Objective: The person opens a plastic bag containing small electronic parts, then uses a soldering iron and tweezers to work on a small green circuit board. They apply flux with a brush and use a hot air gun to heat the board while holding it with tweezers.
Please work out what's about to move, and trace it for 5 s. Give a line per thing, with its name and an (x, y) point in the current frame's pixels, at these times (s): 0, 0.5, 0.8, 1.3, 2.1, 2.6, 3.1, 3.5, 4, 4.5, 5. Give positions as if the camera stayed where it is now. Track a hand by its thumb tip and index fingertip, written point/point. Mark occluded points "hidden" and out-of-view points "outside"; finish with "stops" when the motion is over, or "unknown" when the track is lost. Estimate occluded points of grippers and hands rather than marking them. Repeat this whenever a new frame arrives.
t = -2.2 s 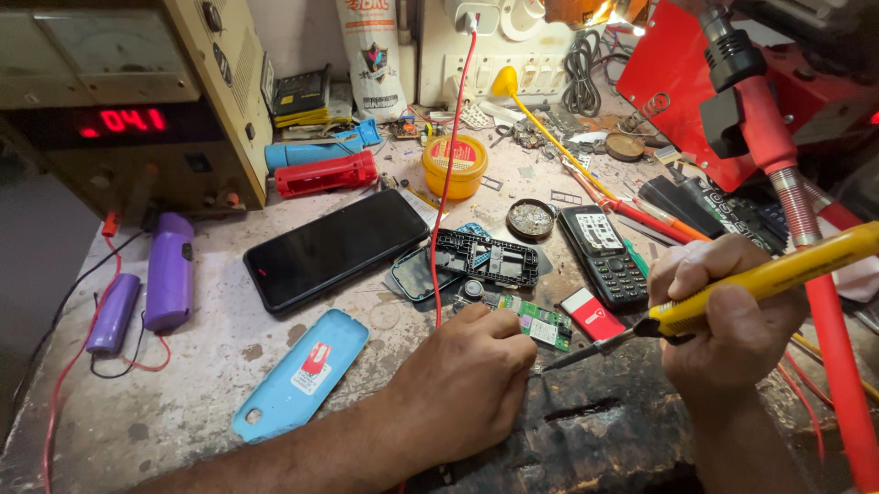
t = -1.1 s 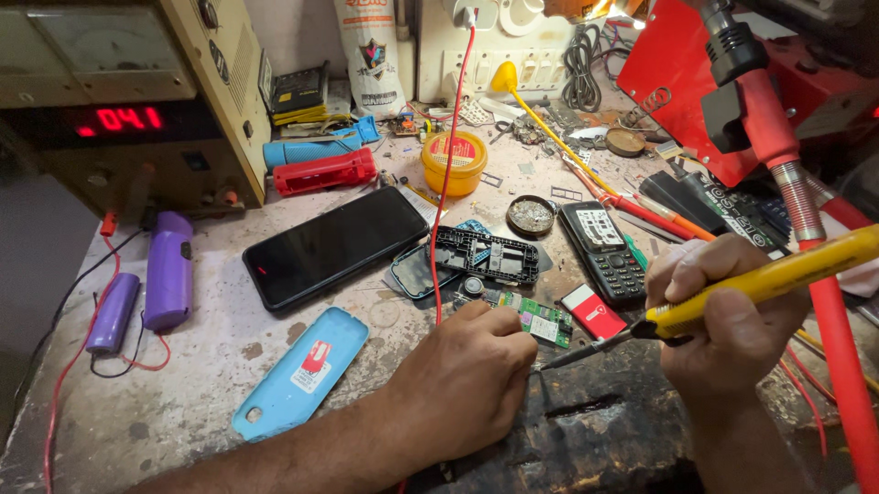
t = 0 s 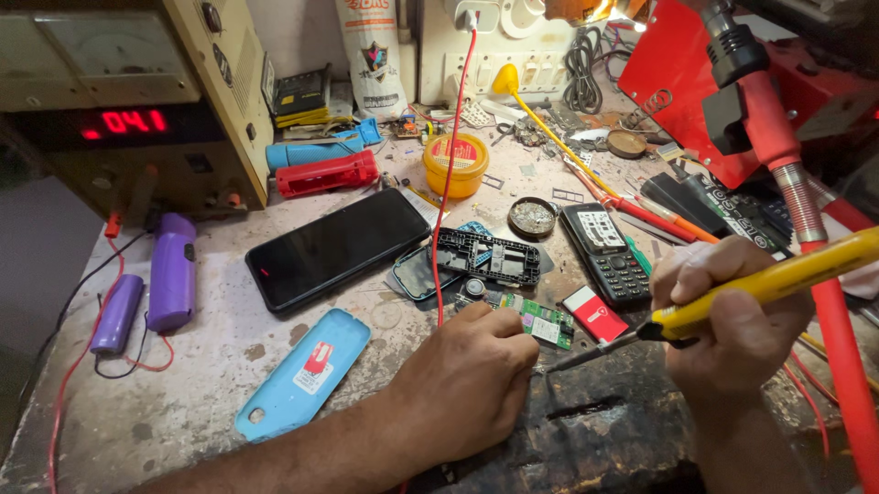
yellow soldering iron: (749, 288) (750, 288) (749, 286) (746, 286) (747, 284) (752, 304) (759, 290) (878, 336) outside outside outside
left hand: (521, 374)/(514, 376) (520, 375)/(513, 377) (520, 375)/(513, 377) (522, 374)/(514, 375) (514, 369)/(506, 372) (518, 356)/(506, 356) (533, 402)/(513, 378) (516, 323)/(502, 319) (549, 319)/(555, 314) (688, 290)/(695, 286) (730, 273)/(740, 264)
right hand: (725, 295)/(697, 297) (726, 291)/(694, 300) (709, 287)/(685, 300) (720, 290)/(688, 298) (710, 297)/(681, 300) (723, 307)/(696, 306) (746, 295)/(708, 299) outside/(816, 326) outside outside outside

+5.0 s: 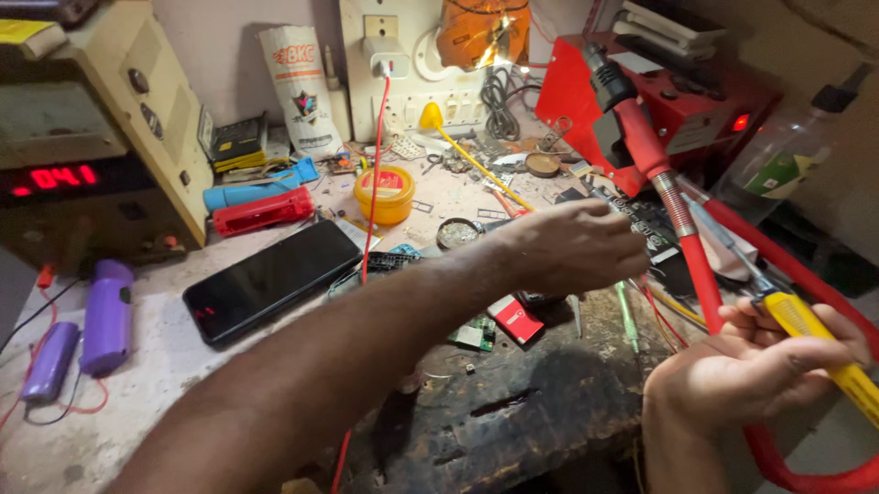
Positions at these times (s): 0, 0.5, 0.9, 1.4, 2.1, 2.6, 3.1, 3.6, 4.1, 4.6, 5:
yellow soldering iron: (799, 322) (608, 323) (498, 335) (558, 347) (654, 294) (612, 296) (598, 299) stops
black tweezers: hidden (385, 213) (418, 332) (408, 327) (393, 371) stops
left hand: (615, 269)/(620, 262) (430, 264)/(414, 238) (432, 378)/(438, 345) (418, 369)/(415, 342) (424, 395)/(417, 368) (421, 389)/(414, 368) (424, 386)/(417, 370) stops
right hand: (831, 354)/(807, 317) (561, 325)/(585, 304) (463, 376)/(476, 326) (509, 358)/(534, 305) (656, 292)/(631, 306) (603, 308)/(582, 300) (588, 306)/(573, 301) stops

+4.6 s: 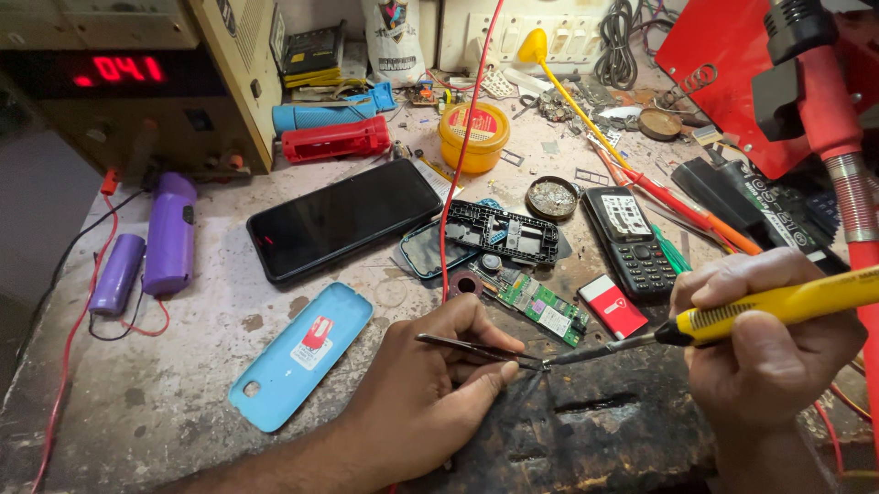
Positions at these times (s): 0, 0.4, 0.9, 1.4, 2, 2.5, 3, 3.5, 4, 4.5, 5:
yellow soldering iron: (762, 309) (767, 306) (765, 307) (761, 309) (766, 318) (773, 315) (770, 317) (775, 314) (779, 316) outside outside
black tweezers: (475, 350) (476, 349) (477, 351) (486, 356) (489, 361) (489, 361) (492, 366) (492, 366) (494, 370) (470, 346) (466, 333)
left hand: (508, 370)/(503, 356) (508, 372)/(503, 358) (511, 372)/(503, 356) (511, 375)/(503, 359) (514, 377)/(503, 359) (512, 378)/(502, 360) (514, 383)/(509, 362) (514, 384)/(508, 362) (516, 385)/(509, 363) (507, 373)/(498, 349) (502, 361)/(502, 321)
right hand: (752, 314)/(719, 304) (749, 317)/(721, 308) (753, 316)/(729, 307) (757, 320)/(728, 313) (765, 325)/(726, 320) (767, 320)/(732, 318) (763, 321)/(734, 310) (759, 321)/(733, 317) (757, 324)/(735, 320) outside outside

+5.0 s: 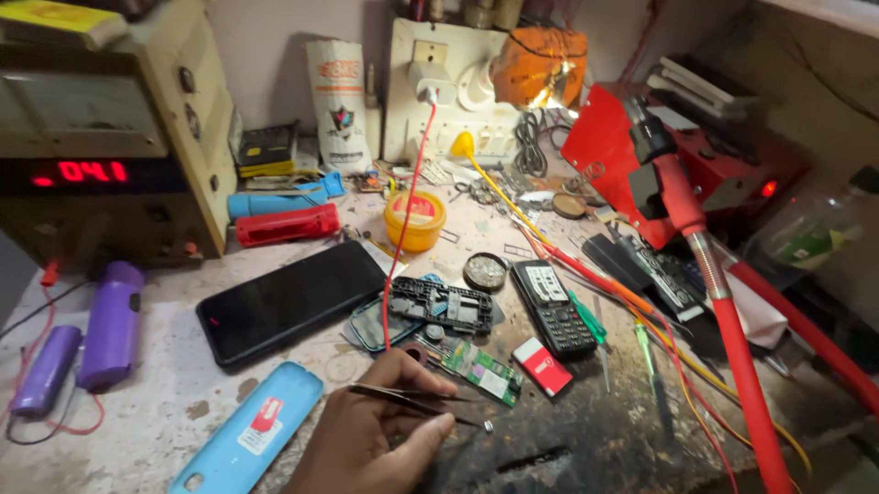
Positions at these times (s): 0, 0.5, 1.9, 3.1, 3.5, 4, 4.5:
yellow soldering iron: (744, 389) (746, 478) (627, 184) stops
black tweezers: (412, 401) (400, 392) (551, 279) (658, 445) stops
green circuit board: (478, 370) (478, 370) (478, 370) (467, 394) (502, 422) outside outside
maroon solder wire spool: (413, 357) hidden hidden (404, 380) (406, 388) (410, 380) (413, 371)
left hand: (444, 423)/(443, 387) (431, 403)/(422, 373) (433, 421)/(454, 348) (401, 413)/(403, 360) (410, 419)/(413, 364) (420, 430)/(431, 388) (489, 481)/(505, 448)
right hand: (817, 399)/(801, 386) (783, 426)/(775, 406) (536, 349)/(540, 306) (481, 411)/(487, 380) (512, 440)/(527, 414) (608, 442)/(618, 427) (646, 370)/(653, 357)

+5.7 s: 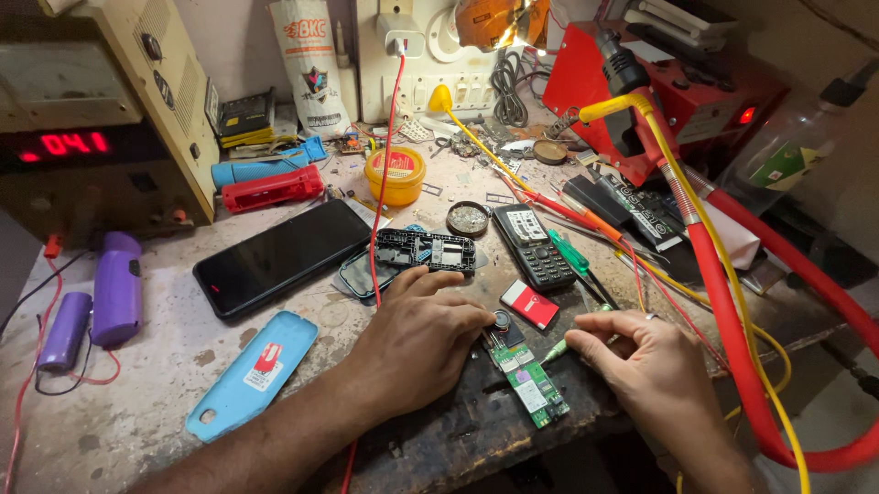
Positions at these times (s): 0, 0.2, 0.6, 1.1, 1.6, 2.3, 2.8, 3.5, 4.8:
maroon solder wire spool: hidden hidden hidden hidden hidden hidden hidden (397, 297) (532, 342)
light green screwdriver: (567, 343) (566, 345) (574, 332) (574, 332) (556, 360) (576, 353) (586, 366) stops
left hand: (477, 331)/(487, 322) (479, 328)/(493, 305) (472, 329)/(489, 303) (472, 339)/(497, 308) (467, 346)/(500, 336) (475, 345)/(505, 319) (466, 333)/(493, 276) (407, 327)/(410, 297) (533, 376)/(575, 302)
right hand: (574, 337)/(585, 324) (578, 337)/(583, 317) (550, 418)/(567, 368) (543, 441)/(570, 396) (567, 366)/(562, 342) (597, 374)/(594, 338) (536, 426)/(569, 378) (628, 313)/(631, 301) (616, 317)/(621, 307)

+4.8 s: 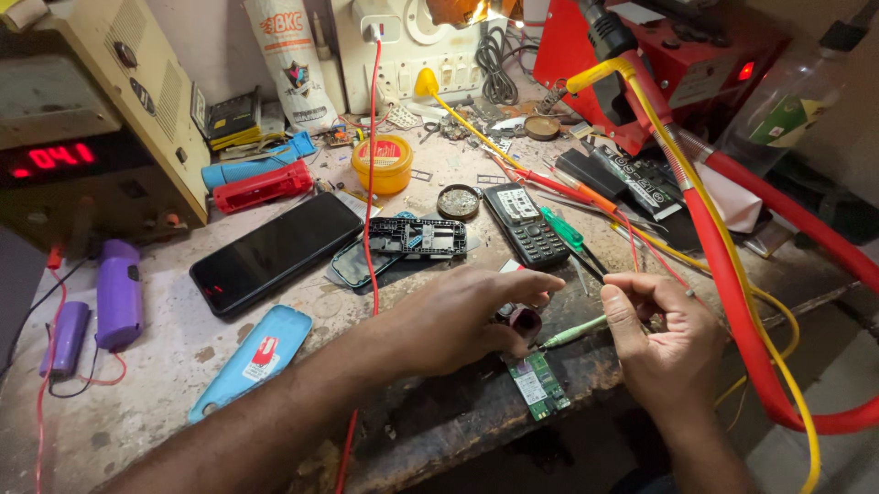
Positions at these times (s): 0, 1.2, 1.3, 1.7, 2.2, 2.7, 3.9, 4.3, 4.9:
left hand: (523, 355)/(563, 278) (464, 348)/(480, 300) (467, 356)/(480, 303) (466, 360)/(481, 305) (464, 361)/(482, 308) (467, 363)/(486, 306) (474, 360)/(491, 278) (507, 389)/(505, 294) (509, 380)/(504, 310)
right hand: (609, 291)/(615, 280) (573, 352)/(563, 319) (571, 351)/(561, 321) (572, 350)/(560, 325) (572, 356)/(558, 315) (573, 356)/(563, 316) (590, 357)/(583, 333) (588, 423)/(585, 404) (583, 426)/(582, 405)

